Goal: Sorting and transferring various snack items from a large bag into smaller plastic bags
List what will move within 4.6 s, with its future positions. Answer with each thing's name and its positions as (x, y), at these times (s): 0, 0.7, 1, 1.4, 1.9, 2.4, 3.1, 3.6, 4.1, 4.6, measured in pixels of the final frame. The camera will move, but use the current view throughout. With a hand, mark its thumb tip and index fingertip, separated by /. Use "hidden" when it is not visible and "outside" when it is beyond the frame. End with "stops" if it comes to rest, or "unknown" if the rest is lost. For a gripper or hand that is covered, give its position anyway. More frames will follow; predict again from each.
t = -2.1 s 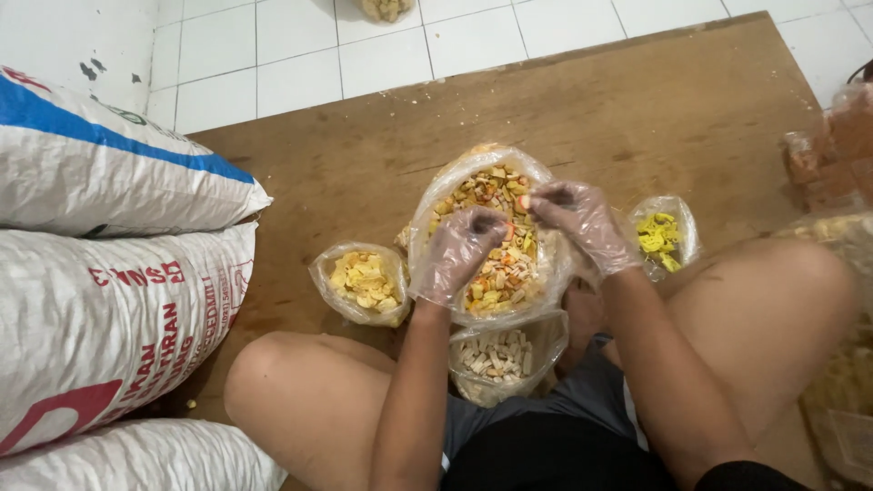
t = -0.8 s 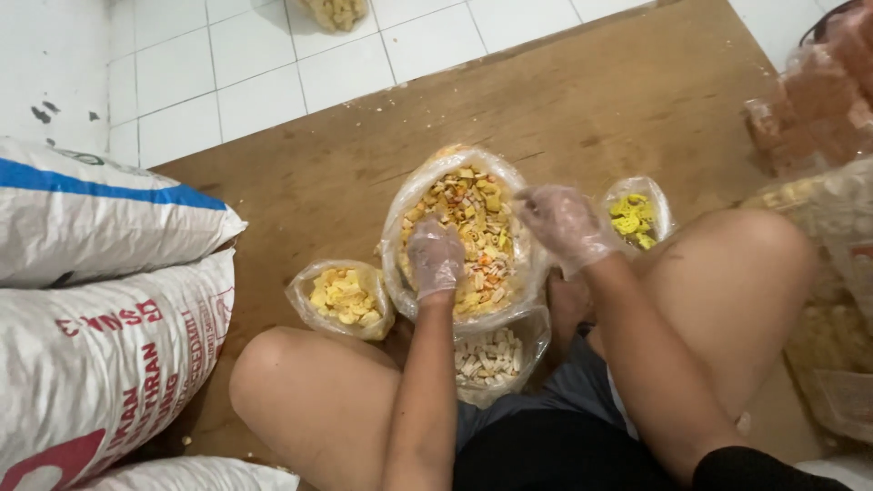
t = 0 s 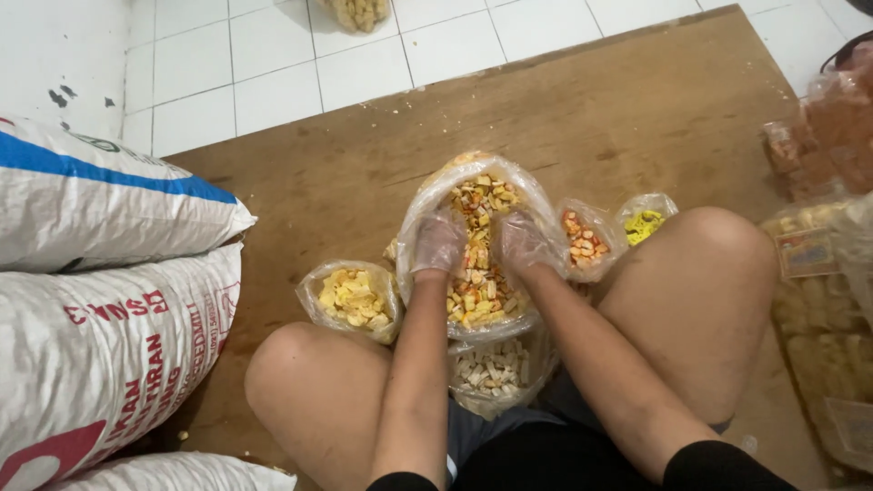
pale yellow chip: hidden hidden (449, 212) (389, 259) hidden hidden hidden hidden hidden hidden
pale yellow chip: hidden hidden (473, 185) (417, 236) hidden hidden hidden hidden hidden hidden
left hand: (455, 236)/(452, 228) (463, 227)/(461, 223) (445, 219)/(445, 215) (377, 260)/(389, 264) (322, 252)/(322, 260) (441, 248)/(440, 249) (427, 241)/(418, 236) (464, 237)/(453, 225) (406, 229)/(399, 226) (324, 261)/(321, 265)
right hand: (480, 244)/(485, 226) (482, 226)/(490, 205) (477, 208)/(471, 192) (437, 244)/(426, 237) (383, 319)/(360, 296) (454, 250)/(458, 230) (486, 236)/(485, 222) (476, 207)/(476, 197) (428, 213)/(434, 198) (360, 308)/(344, 278)

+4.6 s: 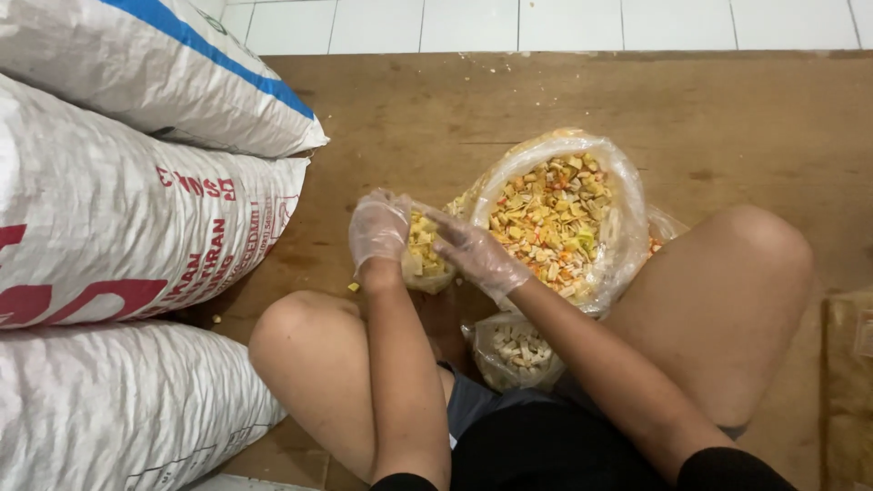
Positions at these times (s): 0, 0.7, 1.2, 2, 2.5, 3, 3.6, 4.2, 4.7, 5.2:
bright yellow curly snack: (585, 245) (585, 245) (585, 245) (570, 185) hidden hidden hidden hidden hidden hidden
left hand: (402, 196)/(395, 199) (522, 232)/(515, 235) (519, 241)/(518, 244) (516, 217)/(511, 221) (547, 217)/(538, 188) (528, 207)/(520, 216) (520, 227)/(507, 222) (540, 217)/(529, 214) (535, 199)/(532, 186) (529, 195)/(528, 188)
right hand: (431, 249)/(423, 216) (540, 228)/(549, 210) (560, 238)/(566, 217) (564, 203)/(569, 174) (550, 184)/(547, 172) (557, 181)/(559, 173) (553, 241)/(556, 242) (556, 216)/(552, 209) (565, 209)/(577, 192) (573, 210)/(571, 199)

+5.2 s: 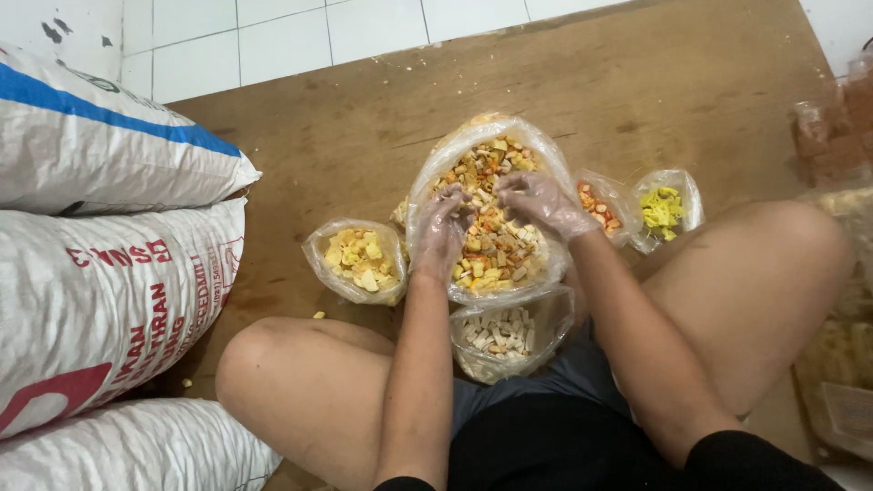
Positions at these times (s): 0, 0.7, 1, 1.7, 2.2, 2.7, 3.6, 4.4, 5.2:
small yellow snack cube: hidden (507, 177) (507, 175) (431, 208) hidden hidden hidden hidden hidden
pale yellow snack piece: hidden hidden hidden hidden hidden hidden hidden (498, 183) (416, 262)
left hand: (455, 191)/(453, 184) (475, 191)/(470, 181) (482, 185)/(476, 173) (364, 235)/(359, 238) (342, 218)/(338, 215) (442, 196)/(442, 203) (453, 213)/(453, 212) (459, 195)/(460, 178) (343, 236)/(341, 234)
right hand: (502, 196)/(499, 185) (510, 181)/(504, 165) (510, 181)/(504, 164) (434, 208)/(427, 201) (386, 269)/(377, 241) (471, 214)/(473, 204) (501, 231)/(501, 223) (506, 181)/(509, 167) (421, 263)/(409, 257)

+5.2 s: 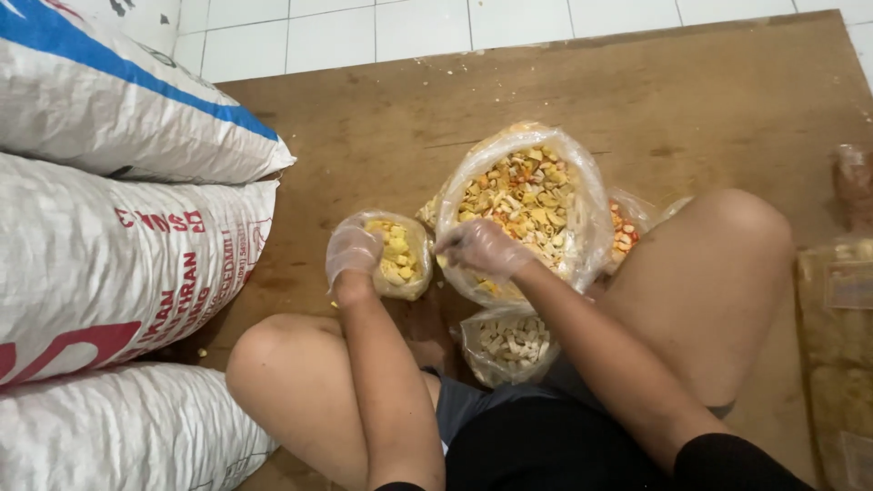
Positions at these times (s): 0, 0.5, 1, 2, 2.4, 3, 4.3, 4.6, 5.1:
left hand: (371, 228)/(368, 226) (394, 184)/(394, 188) (496, 204)/(490, 195) (507, 198)/(506, 196) (428, 181)/(429, 184) (363, 204)/(354, 208) (508, 223)/(509, 222) (513, 223)/(514, 226) (475, 190)/(473, 197)
right hand: (448, 262)/(436, 255) (431, 250)/(420, 235) (541, 207)/(559, 209) (525, 207)/(526, 205) (484, 186)/(486, 178) (418, 269)/(415, 256) (511, 227)/(515, 216) (509, 231)/(513, 219) (487, 180)/(491, 173)

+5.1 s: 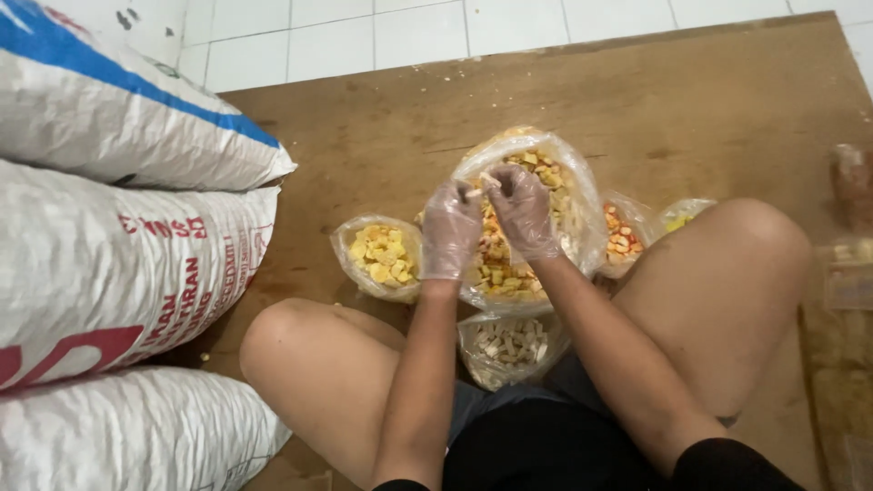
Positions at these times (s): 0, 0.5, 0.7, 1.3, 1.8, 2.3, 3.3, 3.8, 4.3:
white snack stick: (488, 179) (474, 172) (478, 197) hidden hidden hidden hidden hidden hidden
left hand: (473, 190)/(471, 198) (509, 313)/(514, 310) (516, 302)/(519, 299) (496, 243)/(493, 239) (500, 241)/(488, 232) (509, 250)/(467, 230) (492, 188)/(475, 193) (519, 227)/(481, 235) (509, 214)/(476, 238)
right hand: (484, 181)/(489, 174) (479, 174)/(476, 166) (487, 195)/(481, 188) (516, 317)/(511, 307) (530, 239)/(546, 212) (511, 226)/(538, 208) (545, 181)/(553, 174) (520, 223)/(543, 228) (517, 228)/(542, 245)

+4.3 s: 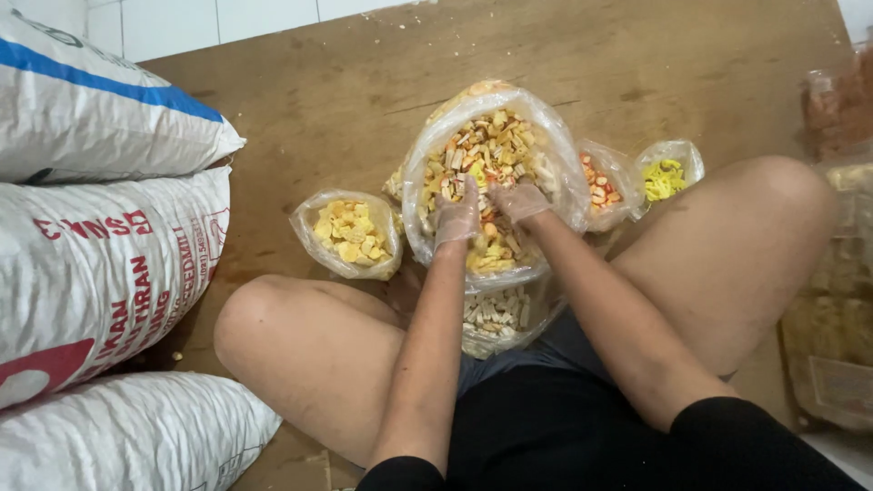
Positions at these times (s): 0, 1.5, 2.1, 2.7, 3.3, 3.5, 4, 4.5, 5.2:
handful of mixed snacks: hidden hidden hidden hidden hidden hidden (481, 204) (481, 182) (474, 155)
left hand: (476, 175)/(444, 203) (426, 174)/(470, 181) (442, 173)/(444, 192) (469, 180)/(438, 211) (467, 184)/(443, 208) (467, 185)/(447, 205) (445, 177)/(433, 212) (424, 188)/(459, 186) (419, 183)/(448, 175)
right hand: (486, 189)/(515, 204) (501, 172)/(520, 200) (498, 175)/(519, 198) (502, 180)/(525, 199) (484, 173)/(509, 201) (496, 175)/(522, 198) (510, 160)/(512, 197) (529, 143)/(500, 168) (529, 121)/(487, 136)

